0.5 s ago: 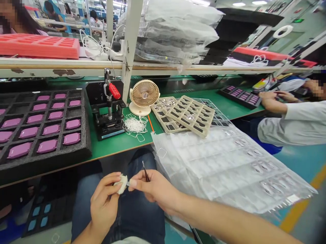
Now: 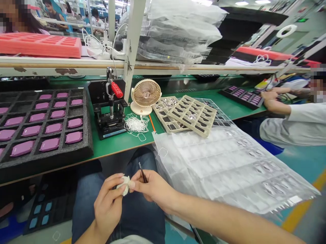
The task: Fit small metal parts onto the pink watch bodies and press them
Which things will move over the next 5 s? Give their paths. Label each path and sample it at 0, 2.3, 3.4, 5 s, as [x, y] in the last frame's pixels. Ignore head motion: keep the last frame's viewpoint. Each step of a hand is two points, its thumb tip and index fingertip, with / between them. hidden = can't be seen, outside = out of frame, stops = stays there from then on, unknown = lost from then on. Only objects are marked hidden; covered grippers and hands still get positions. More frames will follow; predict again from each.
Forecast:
cream watch body: [125, 185] [116, 196] [110, 180] hidden
red-handled press lever: [117, 89] [117, 89] [117, 95] [103, 55]
beige compartment tray: [193, 115] hidden [176, 112] [176, 112]
left hand: [119, 187]/[126, 189] [119, 196]/[116, 189] [110, 180]/[110, 177] unknown

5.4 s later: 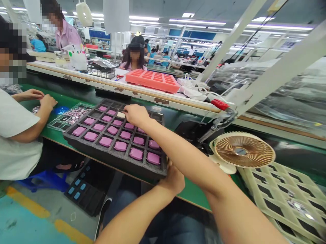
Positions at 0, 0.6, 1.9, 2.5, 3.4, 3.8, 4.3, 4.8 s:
cream watch body: hidden [180, 159] hidden hidden [204, 186] [133, 105] [134, 108] [134, 113]
black tweezers: hidden [234, 89] hidden hidden [317, 203] [219, 221] [169, 160] [174, 145]
red-handled press lever: [220, 104] [237, 96] [223, 148] [219, 148] [237, 100] stops
black foam tray of pink watch bodies: [118, 134] [118, 134] [118, 134] [118, 134] [118, 134] [118, 134] [127, 134] [123, 131]
left hand: [183, 170]/[189, 160] [179, 178]/[180, 167] [174, 184]/[178, 172] [174, 184]/[178, 172] [190, 187]/[199, 177] [139, 107]/[136, 103] [115, 112]/[115, 109] [100, 138]/[107, 140]
right hand: [124, 113]/[126, 114] [230, 96]/[221, 92] [229, 156]/[227, 150] [233, 155]/[226, 147] [324, 221]/[303, 223] [213, 205]/[220, 219] [168, 159]/[171, 165] [165, 145]/[167, 149]

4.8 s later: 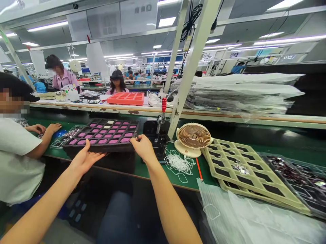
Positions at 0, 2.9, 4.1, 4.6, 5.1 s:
black tweezers: [138, 138] [162, 188] [161, 193] [169, 195] [165, 191]
black foam tray of pink watch bodies: [104, 134] [152, 119] stops
pink watch body with yellow interior: hidden [130, 155] [128, 154] [131, 160] [146, 179]
left hand: [91, 142]/[97, 145] [122, 161]/[125, 159] [133, 160]/[131, 153] [132, 158]/[132, 154] [150, 177]/[149, 175]
right hand: [132, 138]/[134, 141] [164, 173]/[160, 189] [154, 186]/[150, 193] [178, 180]/[164, 186] [156, 187]/[155, 180]

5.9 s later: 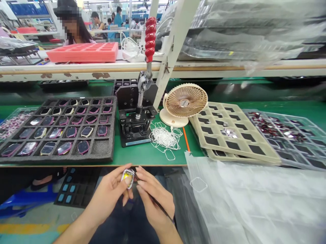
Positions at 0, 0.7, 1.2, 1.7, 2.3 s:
black tweezers: [155, 201] [153, 204] [160, 203] [195, 158] [215, 150]
pink watch body with yellow interior: [128, 178] [127, 181] [130, 179] [139, 187] [141, 186]
left hand: [132, 176]/[132, 165] [133, 178]/[133, 167] [130, 175]/[134, 169] [142, 185]/[143, 178] [145, 187]/[147, 179]
right hand: [139, 188]/[137, 184] [136, 191]/[131, 186] [147, 188]/[145, 186] [186, 145]/[180, 144] [210, 140]/[190, 138]

